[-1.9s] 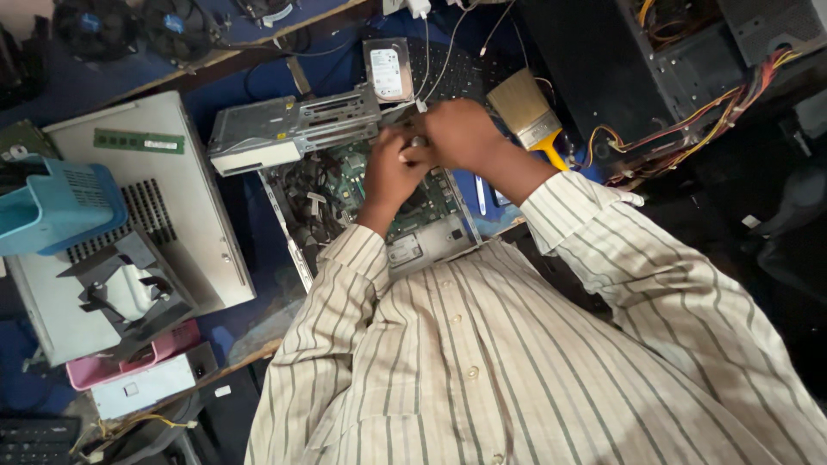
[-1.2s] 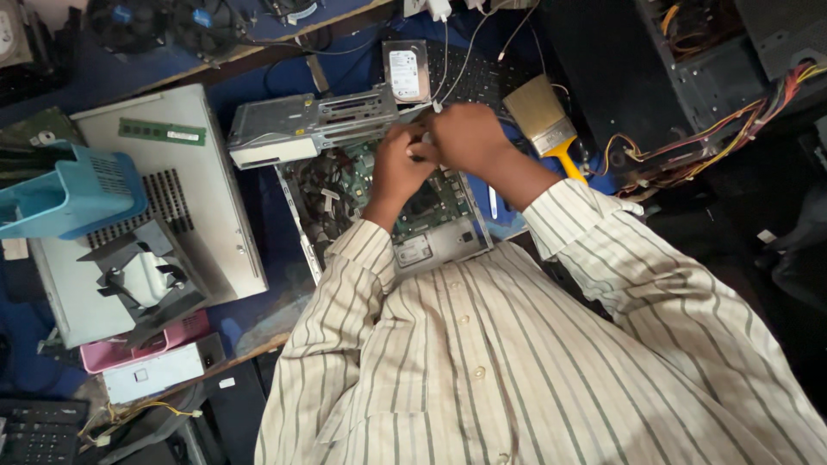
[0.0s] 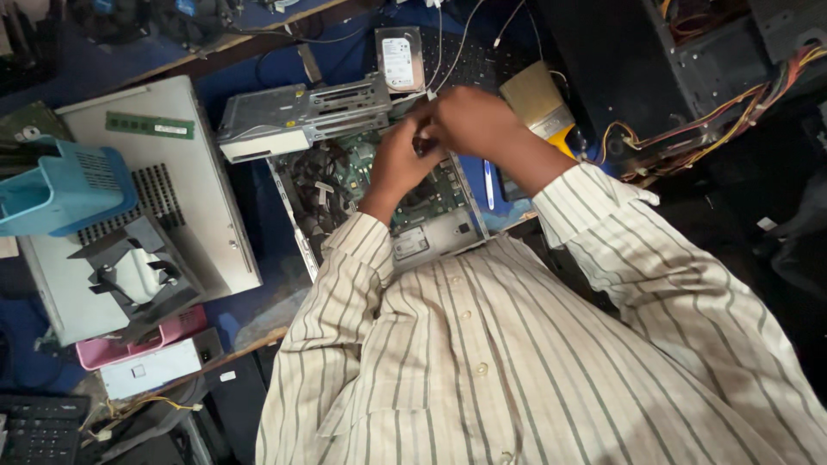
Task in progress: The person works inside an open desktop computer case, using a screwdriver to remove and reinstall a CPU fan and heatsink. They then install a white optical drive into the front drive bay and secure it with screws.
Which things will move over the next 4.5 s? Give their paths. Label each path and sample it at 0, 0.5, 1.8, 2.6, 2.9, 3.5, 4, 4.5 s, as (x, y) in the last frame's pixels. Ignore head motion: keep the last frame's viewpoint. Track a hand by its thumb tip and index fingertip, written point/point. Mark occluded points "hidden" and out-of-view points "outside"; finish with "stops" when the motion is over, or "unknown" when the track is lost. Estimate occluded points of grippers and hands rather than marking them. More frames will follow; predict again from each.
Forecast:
purple and red handled screwdriver: (424, 142) (424, 143) (409, 145) (412, 143) (410, 151) (389, 201) (359, 182) (374, 181)
left hand: (445, 150)/(430, 106) (439, 147)/(421, 98) (427, 149)/(396, 108) (430, 152)/(412, 121) (427, 153)/(416, 133) (402, 203)/(385, 190) (367, 183)/(350, 172) (383, 183)/(371, 168)
right hand: (429, 139)/(431, 126) (437, 152)/(420, 135) (417, 151)/(402, 137) (411, 151)/(416, 127) (409, 150)/(429, 133) (465, 236)/(455, 216) (482, 239)/(467, 227) (480, 241)/(466, 228)

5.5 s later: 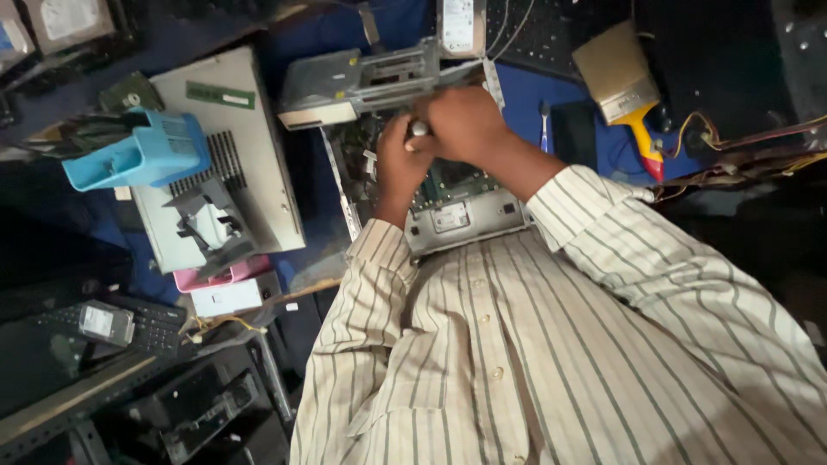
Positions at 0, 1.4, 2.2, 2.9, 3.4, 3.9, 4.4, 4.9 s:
purple and red handled screwdriver: (419, 132) (437, 129) (437, 131) (439, 117) (436, 107) (449, 106) (446, 108) (445, 118)
left hand: (431, 139)/(420, 116) (458, 135)/(433, 88) (457, 140)/(436, 103) (446, 125)/(439, 98) (451, 116)/(437, 87) (457, 118)/(444, 75) (453, 123)/(430, 65) (454, 127)/(432, 72)
right hand: (417, 150)/(425, 125) (442, 141)/(435, 115) (441, 146)/(425, 118) (427, 133)/(438, 97) (433, 127)/(430, 95) (442, 128)/(439, 96) (445, 131)/(434, 101) (445, 136)/(434, 102)

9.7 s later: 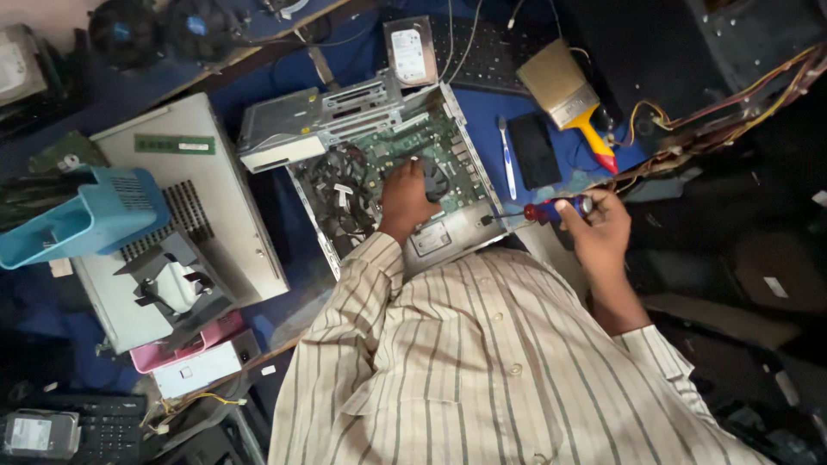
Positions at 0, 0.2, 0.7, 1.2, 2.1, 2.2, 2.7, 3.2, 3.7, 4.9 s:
purple and red handled screwdriver: (548, 211) (543, 217) (532, 210) (519, 190) (519, 192) (515, 195) (511, 135) (481, 133) (453, 138) (470, 131)
left hand: (436, 206)/(420, 161) (435, 204)/(416, 157) (434, 204)/(418, 161) (440, 204)/(422, 161) (452, 205)/(432, 166) (453, 206)/(431, 167) (451, 201)/(430, 169) (445, 194)/(434, 180) (452, 185)/(439, 174) (455, 184)/(442, 169)
right hand: (560, 203)/(576, 197) (556, 214)/(570, 207) (543, 209)/(556, 201) (525, 196)/(535, 179) (520, 212)/(513, 185) (519, 215)/(510, 188) (519, 146)/(524, 127) (484, 145)/(487, 119) (453, 141)/(451, 122) (462, 132)/(472, 110)

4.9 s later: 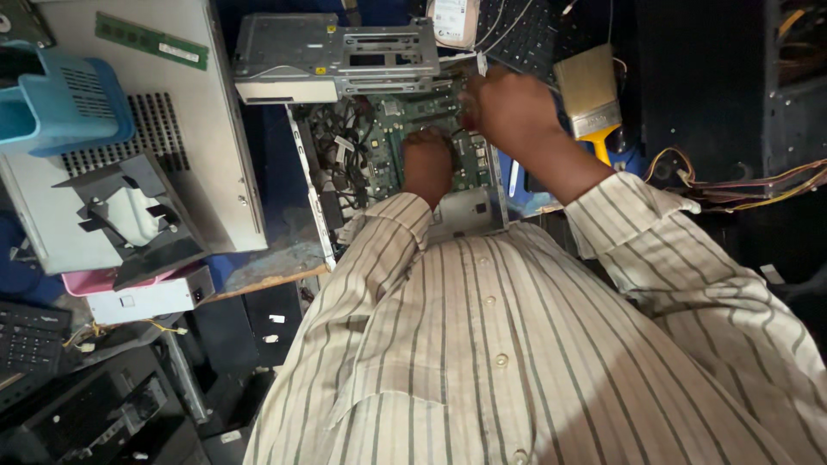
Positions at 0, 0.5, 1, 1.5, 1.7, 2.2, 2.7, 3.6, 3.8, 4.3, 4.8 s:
right hand: (463, 119)/(480, 97) (468, 117)/(497, 123) (485, 139)/(465, 129) (471, 137)/(481, 117) (468, 134)/(486, 119) (465, 131)/(493, 121) (464, 133)/(452, 117) (461, 129)/(461, 118) (482, 139)/(468, 130) (452, 96)/(468, 98) (498, 129)/(467, 118)

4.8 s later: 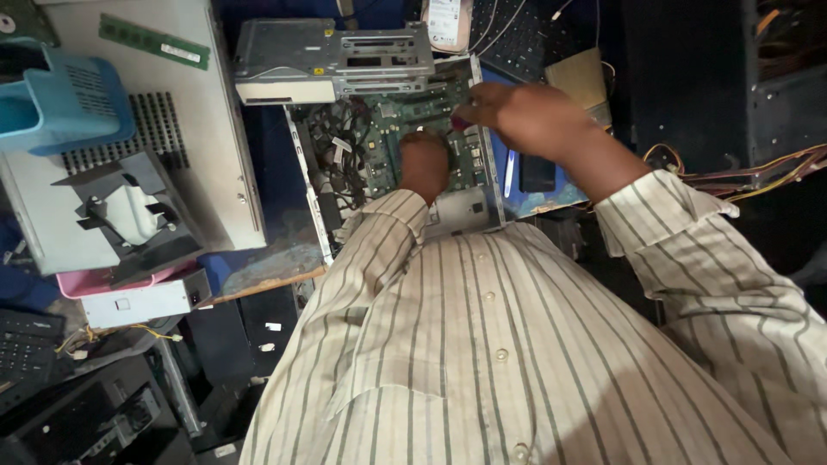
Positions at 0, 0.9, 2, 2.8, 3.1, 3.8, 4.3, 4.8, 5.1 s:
purple and red handled screwdriver: (461, 121) (463, 122) (491, 100) (495, 90) (493, 97) (496, 103) (488, 89) (483, 106) (469, 97)
left hand: (435, 160)/(428, 146) (440, 149)/(437, 144) (450, 141)/(444, 124) (446, 141)/(440, 121) (448, 147)/(438, 127) (446, 149)/(436, 125) stops
right hand: (491, 126)/(461, 115) (469, 131)/(462, 118) (481, 106)/(473, 76) (496, 80)/(492, 60) (489, 95)/(497, 91) (492, 109)/(487, 95) (483, 58)/(509, 76) (480, 107)/(494, 98) (454, 82)/(481, 79)

